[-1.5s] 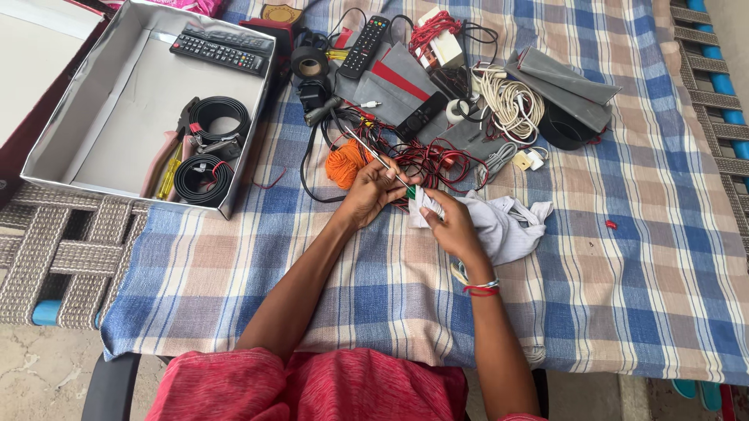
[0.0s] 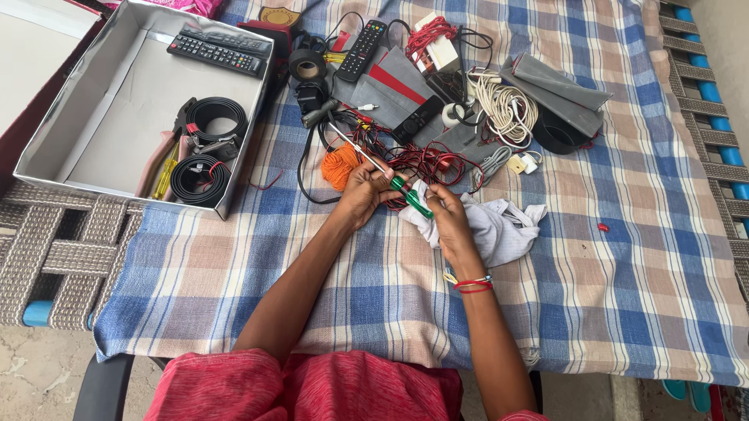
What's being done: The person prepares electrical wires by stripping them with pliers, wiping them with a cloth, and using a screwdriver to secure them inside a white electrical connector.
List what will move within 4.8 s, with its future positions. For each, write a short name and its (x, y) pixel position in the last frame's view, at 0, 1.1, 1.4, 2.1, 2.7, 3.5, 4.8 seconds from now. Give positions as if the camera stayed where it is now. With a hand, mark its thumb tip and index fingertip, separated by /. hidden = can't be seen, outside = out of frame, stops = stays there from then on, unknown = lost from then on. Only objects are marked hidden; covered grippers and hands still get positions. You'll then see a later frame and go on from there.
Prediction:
left hand: (391, 171)/(390, 170) (380, 154)/(394, 160) (381, 157)/(388, 162) (378, 153)/(389, 162) (379, 153)/(390, 164) (389, 159)/(398, 169) (373, 151)/(384, 159)
right hand: (424, 194)/(418, 190) (406, 216)/(410, 191) (410, 203)/(419, 210) (403, 214)/(408, 198) (414, 194)/(414, 214) (398, 191)/(401, 205) (427, 202)/(431, 211)

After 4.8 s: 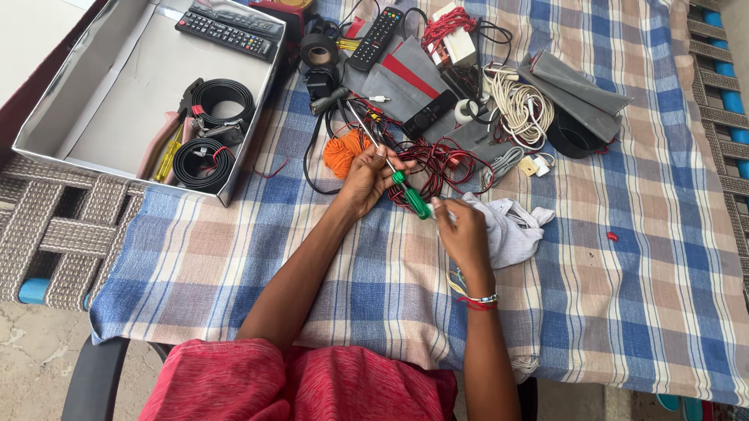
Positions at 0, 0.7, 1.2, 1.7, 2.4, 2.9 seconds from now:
white cloth: (503, 230) (501, 230) (453, 212) (476, 222) (472, 221) (481, 225)
right hand: (433, 201)/(436, 210) (462, 182)/(465, 175) (457, 176)/(459, 175) (399, 202)/(414, 186) (398, 184)/(408, 182) (415, 218)/(408, 208)

